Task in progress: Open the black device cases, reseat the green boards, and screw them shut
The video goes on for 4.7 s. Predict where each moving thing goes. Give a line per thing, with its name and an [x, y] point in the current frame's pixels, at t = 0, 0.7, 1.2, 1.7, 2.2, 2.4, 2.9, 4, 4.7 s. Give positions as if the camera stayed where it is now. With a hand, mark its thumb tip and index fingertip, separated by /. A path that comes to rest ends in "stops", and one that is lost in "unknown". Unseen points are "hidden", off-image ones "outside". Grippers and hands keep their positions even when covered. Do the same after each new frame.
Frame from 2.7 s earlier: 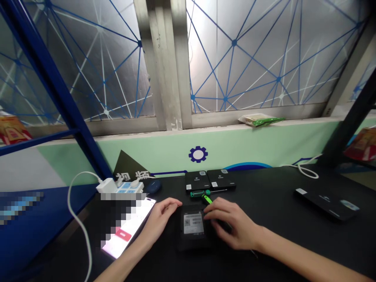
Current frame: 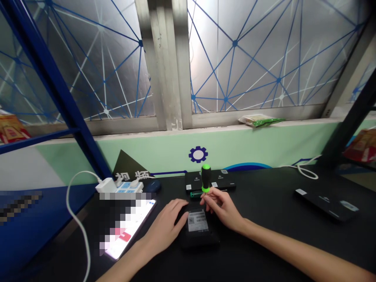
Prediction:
lime green and black screwdriver: [206, 187] [207, 185] [206, 185] [204, 185] [204, 183] [207, 183] stops
left hand: [188, 212]/[192, 205] [188, 212]/[192, 206] [188, 212]/[191, 205] [188, 213]/[192, 205] [189, 212]/[193, 203] [192, 209]/[196, 202] [193, 207]/[196, 199] [192, 208]/[195, 198] [192, 212]/[193, 199]
right hand: [204, 197]/[203, 201] [203, 198]/[207, 201] [201, 200]/[204, 202] [201, 202]/[205, 202] [204, 197]/[204, 200] [206, 196]/[205, 199] [205, 195]/[207, 196] stops

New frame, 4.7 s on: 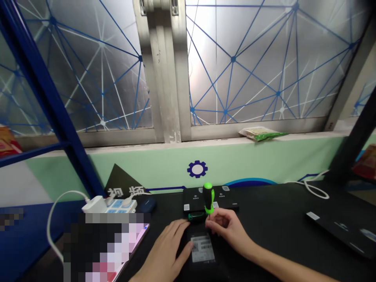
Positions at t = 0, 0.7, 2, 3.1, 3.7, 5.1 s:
right hand: [206, 225]/[210, 225] [208, 221]/[211, 225] [210, 220]/[213, 223] [210, 219]/[210, 223] [208, 224]/[210, 224] [210, 220]/[212, 221]

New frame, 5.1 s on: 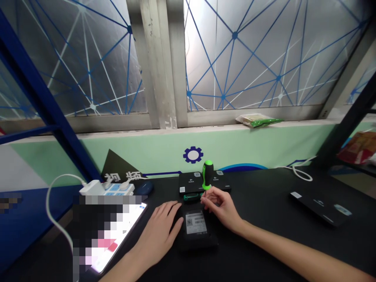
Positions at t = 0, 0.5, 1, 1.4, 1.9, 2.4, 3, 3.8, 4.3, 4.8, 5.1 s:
lime green and black screwdriver: [207, 183] [207, 183] [212, 182] [228, 183] [231, 197] [233, 202] [228, 204] [229, 201] [230, 199] [231, 198] [232, 189]
black device case with gray label: [197, 228] [197, 228] [197, 228] [197, 228] [197, 228] [196, 230] [197, 236] [197, 237] [197, 251] [194, 247] [195, 240]
left hand: [182, 218]/[184, 206] [183, 219]/[184, 206] [180, 217]/[184, 206] [178, 216]/[184, 206] [183, 217]/[184, 206] [183, 221]/[183, 210] [185, 220]/[188, 205] [184, 221]/[187, 205] [188, 227]/[175, 232] [182, 219]/[180, 223] [180, 215]/[179, 220]
right hand: [202, 199]/[204, 200] [205, 197]/[200, 198] [207, 197]/[202, 199] [213, 193]/[208, 199] [212, 194]/[210, 210] [217, 191]/[210, 209] [206, 198]/[212, 212] [211, 194]/[212, 211] [214, 190]/[213, 209] [213, 191]/[216, 209] [213, 184]/[220, 205]

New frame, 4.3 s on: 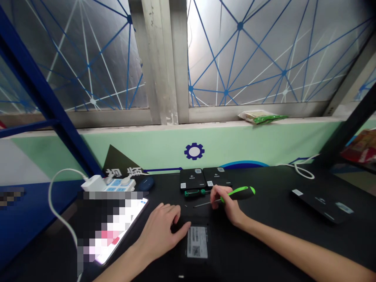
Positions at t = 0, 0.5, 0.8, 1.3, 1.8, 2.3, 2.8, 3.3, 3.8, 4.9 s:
lime green and black screwdriver: [231, 196] [232, 195] [233, 185] [223, 184] [204, 184] [210, 194] [206, 194] [204, 194] [205, 193] [207, 189]
black device case with gray label: [197, 245] [194, 242] [195, 235] stops
left hand: [188, 222]/[175, 227] [183, 214]/[181, 218] [180, 211]/[179, 215] [178, 210]/[179, 214] [178, 209]/[179, 212] [179, 210]/[179, 213] [179, 210]/[179, 213] [179, 211]/[179, 215] [180, 211]/[179, 215] [184, 215]/[183, 212]
right hand: [215, 186]/[214, 205] [214, 187]/[217, 205] [214, 181]/[221, 201] [203, 183]/[216, 203] [189, 187]/[206, 201] [199, 208]/[204, 211] [200, 207]/[197, 210] [199, 208]/[204, 210] [201, 207]/[204, 210] [203, 204]/[201, 209]

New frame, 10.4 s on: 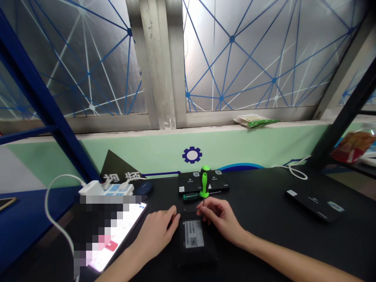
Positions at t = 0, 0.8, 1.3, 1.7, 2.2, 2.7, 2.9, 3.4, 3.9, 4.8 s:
lime green and black screwdriver: [205, 190] [203, 193] [204, 191] [203, 192] [203, 192] [204, 194] [205, 191] [218, 190] [228, 212] [230, 213]
left hand: [178, 214]/[173, 223] [178, 214]/[173, 223] [178, 214]/[173, 223] [178, 214]/[173, 223] [178, 214]/[173, 224] [178, 213]/[173, 223] [178, 213]/[173, 223] [178, 214]/[172, 223] [178, 214]/[173, 224] [183, 220]/[188, 212]
right hand: [201, 208]/[199, 212] [199, 211]/[204, 212] [201, 208]/[198, 211] [199, 211]/[205, 211] [200, 209]/[202, 212] [200, 211]/[204, 213] [202, 208]/[200, 210] [208, 204]/[203, 208] [207, 205]/[205, 220] [211, 201]/[207, 221]

